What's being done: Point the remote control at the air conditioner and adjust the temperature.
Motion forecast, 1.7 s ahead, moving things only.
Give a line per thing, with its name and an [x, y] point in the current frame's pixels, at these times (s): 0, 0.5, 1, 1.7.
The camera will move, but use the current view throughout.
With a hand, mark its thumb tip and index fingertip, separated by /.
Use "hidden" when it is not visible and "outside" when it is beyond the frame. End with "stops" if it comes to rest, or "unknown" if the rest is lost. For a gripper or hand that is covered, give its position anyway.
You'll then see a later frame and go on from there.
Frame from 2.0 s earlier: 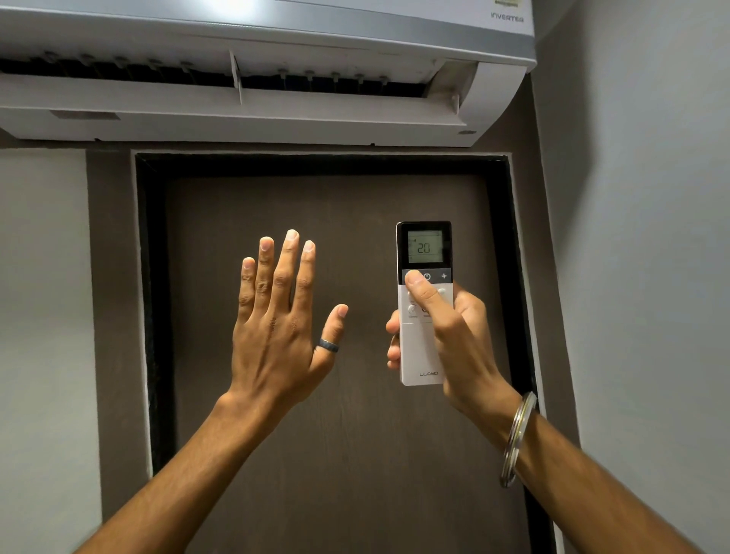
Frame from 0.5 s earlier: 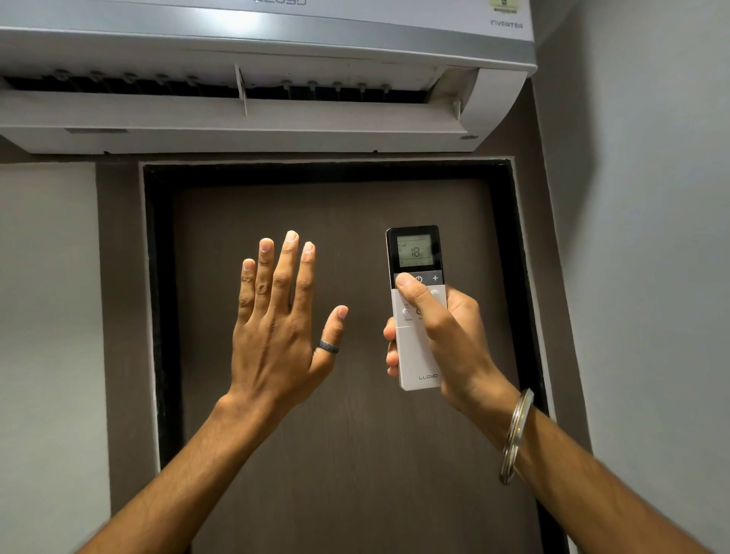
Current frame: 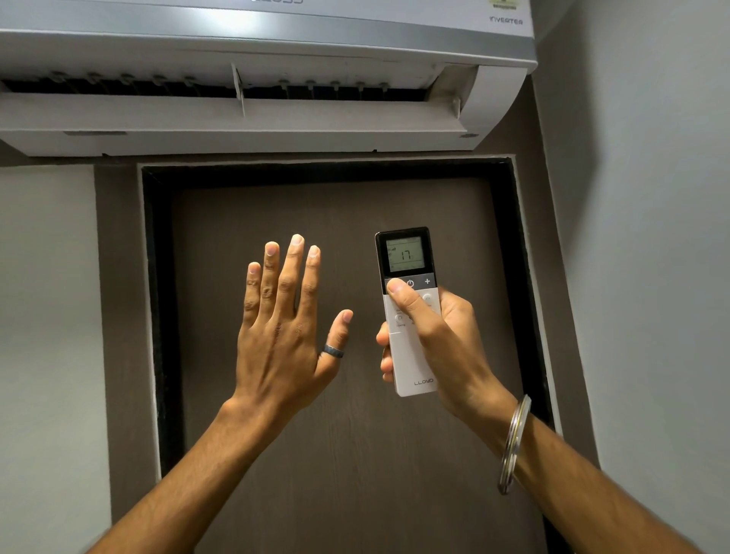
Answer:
white and black air conditioner remote: [412, 311] [420, 310] [423, 310] [435, 305]
left hand: [342, 307]/[304, 247] [342, 304]/[306, 244] [345, 305]/[308, 245] [358, 312]/[320, 253]
right hand: [391, 282]/[393, 306] [402, 280]/[401, 303] [405, 280]/[403, 305] [402, 297]/[429, 294]

